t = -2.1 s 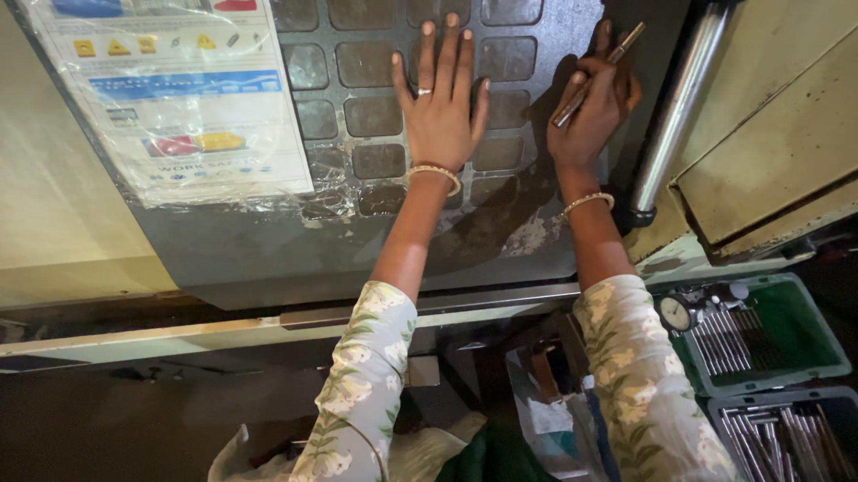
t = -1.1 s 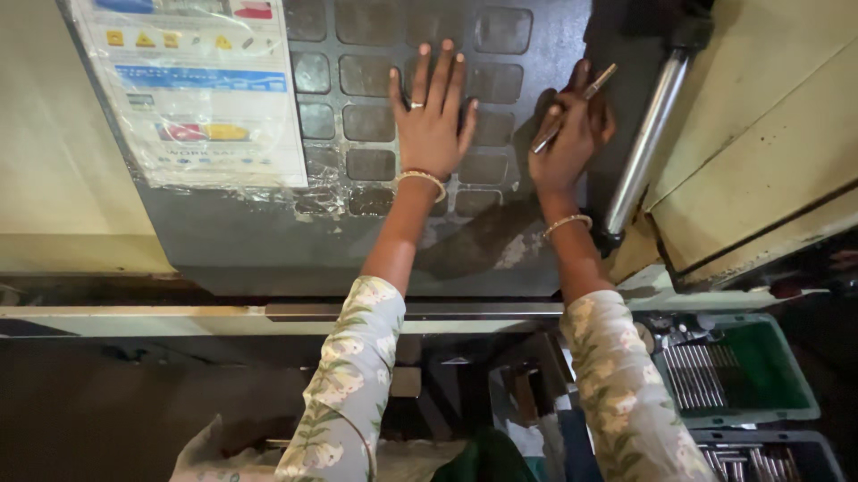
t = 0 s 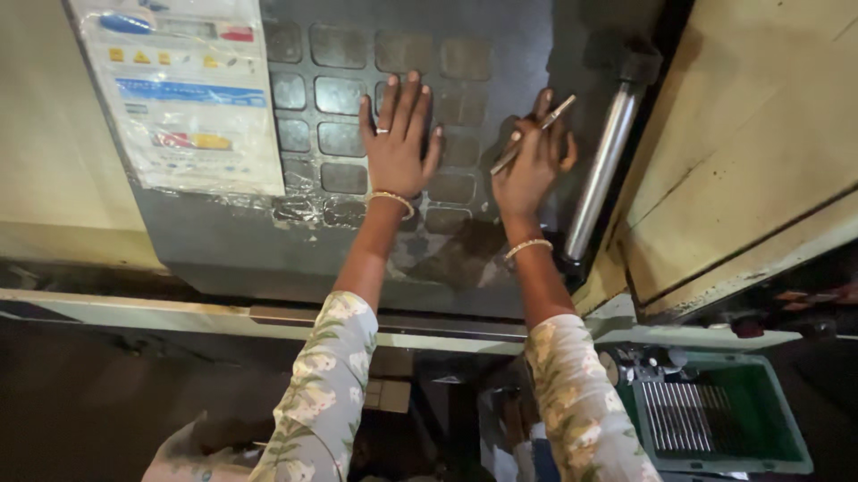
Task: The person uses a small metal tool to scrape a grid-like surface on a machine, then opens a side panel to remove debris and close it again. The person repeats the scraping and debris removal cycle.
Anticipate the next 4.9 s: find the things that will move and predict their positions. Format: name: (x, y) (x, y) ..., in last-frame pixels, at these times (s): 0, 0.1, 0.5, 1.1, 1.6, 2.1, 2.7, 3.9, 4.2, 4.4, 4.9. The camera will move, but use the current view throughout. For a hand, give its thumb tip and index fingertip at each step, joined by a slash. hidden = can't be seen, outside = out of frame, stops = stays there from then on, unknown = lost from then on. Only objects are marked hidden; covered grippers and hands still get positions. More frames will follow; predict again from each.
left hand: (436, 125)/(424, 85) (435, 124)/(423, 83) (437, 129)/(424, 89) (440, 130)/(438, 92) (442, 132)/(440, 92) (439, 131)/(437, 92) (438, 126)/(437, 89) (438, 130)/(435, 91) (437, 129)/(435, 91) (437, 130)/(435, 91) (503, 114)/(489, 91)
right hand: (516, 130)/(517, 120) (516, 132)/(517, 122) (517, 129)/(518, 123) (515, 130)/(519, 125) (526, 126)/(521, 119) (518, 139)/(519, 130) (517, 144)/(516, 136) (516, 141)/(516, 135) (515, 142)/(515, 135) (514, 141)/(516, 134) (507, 156)/(511, 147)

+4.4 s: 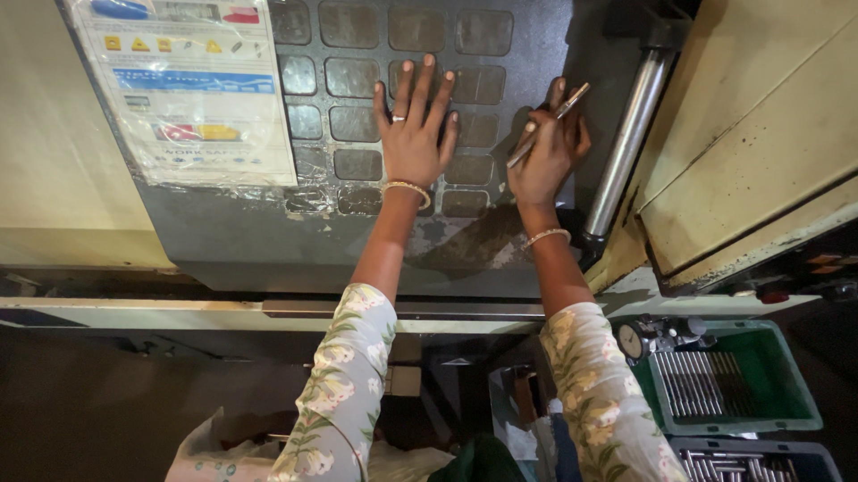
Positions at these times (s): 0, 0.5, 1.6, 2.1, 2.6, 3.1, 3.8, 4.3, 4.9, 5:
gray sliding machine door with grid window: (354, 123) (354, 123) (320, 129) (169, 136) (8, 126) outside stops
shiny steel rod: (548, 125) (553, 115) (484, 371) (474, 382) (417, 353) (402, 213) (416, 143) (400, 129) (407, 144) (397, 142)
shiny steel rod: hidden hidden hidden hidden (383, 137) (383, 137) (383, 137) (383, 137) (389, 143) (391, 154)
left hand: (452, 114)/(449, 73) (523, 94)/(507, 70) (609, 159)/(592, 161) (467, 165)/(455, 166) (316, 159)/(298, 160) (266, 156)/(235, 161) (260, 160)/(237, 155) (263, 162)/(244, 166) (261, 161)/(234, 168) (262, 162)/(235, 170)
right hand: (532, 122)/(533, 115) (523, 139)/(527, 129) (481, 390)/(475, 368) (461, 379)/(459, 372) (411, 343)/(409, 334) (397, 200)/(389, 195) (435, 137)/(424, 139) (402, 122)/(392, 124) (396, 137)/(407, 130) (384, 143)/(401, 127)

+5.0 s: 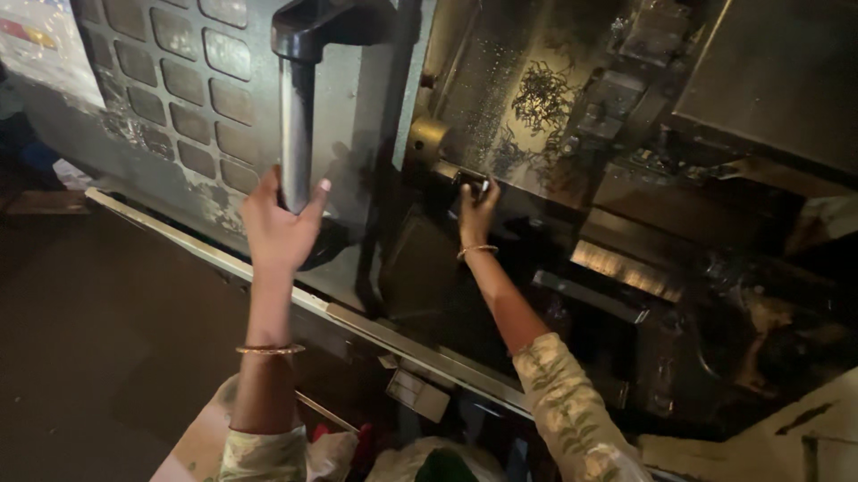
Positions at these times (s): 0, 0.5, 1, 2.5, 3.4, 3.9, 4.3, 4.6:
gray sliding machine door with grid window: (134, 63) (134, 63) (134, 63) (128, 59) (268, 133) (345, 140) (399, 155) (401, 158)
shiny steel rod: (480, 187) (474, 174) (475, 169) (465, 174) (465, 174) hidden hidden hidden
shiny steel rod: (468, 198) (470, 232) (470, 229) (497, 180) outside outside outside outside
left hand: (324, 183)/(298, 183) (327, 182)/(303, 186) (328, 184)/(303, 190) (335, 191)/(319, 184) (342, 187)/(330, 181) (453, 223)/(446, 200) (633, 286)/(615, 259) (717, 318)/(686, 292)
right hand: (466, 185)/(489, 173) (449, 213)/(494, 176) (448, 212)/(494, 175) (485, 171)/(490, 171) outside outside outside outside

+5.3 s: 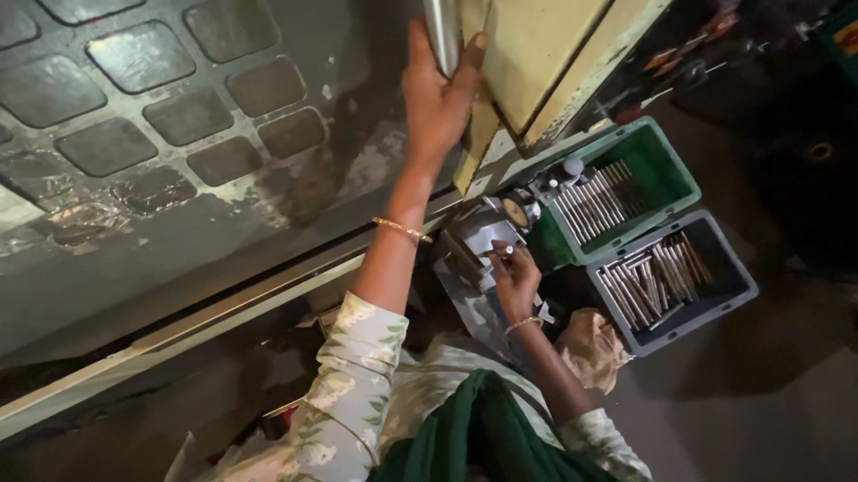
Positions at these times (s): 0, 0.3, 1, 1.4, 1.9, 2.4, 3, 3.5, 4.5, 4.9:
shiny steel rod: (497, 252) (493, 247) (487, 253) (487, 249) (490, 224) (491, 223) (493, 224) (490, 236) (493, 222) (495, 224)
left hand: (481, 41)/(449, 36) (477, 42)/(442, 20) (481, 43)/(438, 4) (481, 45)/(434, 3) (476, 42)/outside (476, 45)/(447, 26) (480, 43)/(445, 11) (477, 39)/(450, 21) (478, 46)/(451, 19) (477, 51)/(455, 31)
right hand: (495, 258)/(495, 249) (483, 248)/(485, 243) (480, 255)/(481, 247) (477, 248)/(481, 241) (479, 234)/(487, 229) (482, 233)/(489, 226) (484, 229)/(495, 226) (480, 243)/(485, 235) (485, 231)/(494, 222) (488, 231)/(496, 220)

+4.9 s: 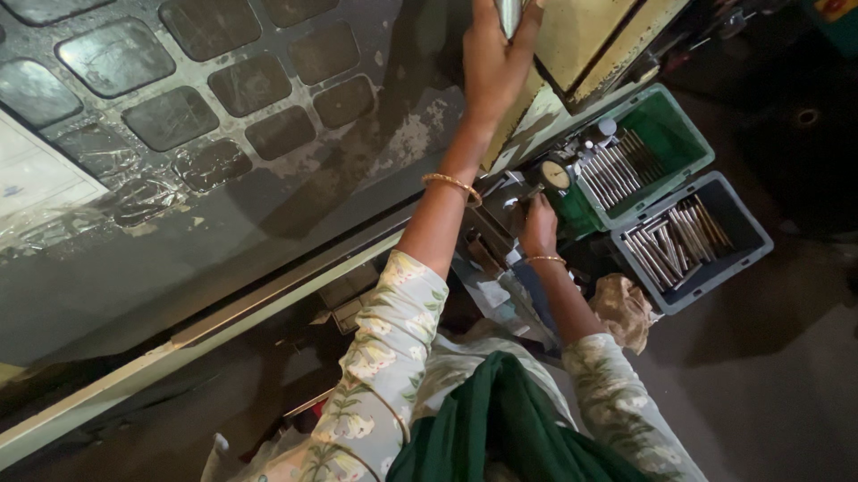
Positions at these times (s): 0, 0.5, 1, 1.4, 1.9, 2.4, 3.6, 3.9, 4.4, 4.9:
shiny steel rod: (524, 198) (528, 209) (581, 251) (559, 265) (528, 260) (412, 275) (394, 305) (396, 305) (457, 284) (514, 259)
flat notched metal gauge: hidden hidden (556, 261) (556, 261) (508, 268) (382, 296) (390, 299) (391, 301) (454, 274) (520, 250)
left hand: (533, 9)/outside (534, 3)/outside outside (530, 8)/outside (488, 209)/(480, 197) (360, 284)/(372, 290) (374, 281)/(385, 293) (373, 276)/(389, 292) (439, 247)/(449, 264) (507, 227)/(512, 247)
right hand: (517, 205)/(525, 195) (523, 208)/(528, 205) (575, 254)/(580, 254) (549, 277)/(568, 265) (519, 270)/(520, 272) (409, 295)/(402, 270) (410, 308)/(405, 297) (412, 311)/(410, 298) (469, 291)/(472, 282) (525, 266)/(518, 257)

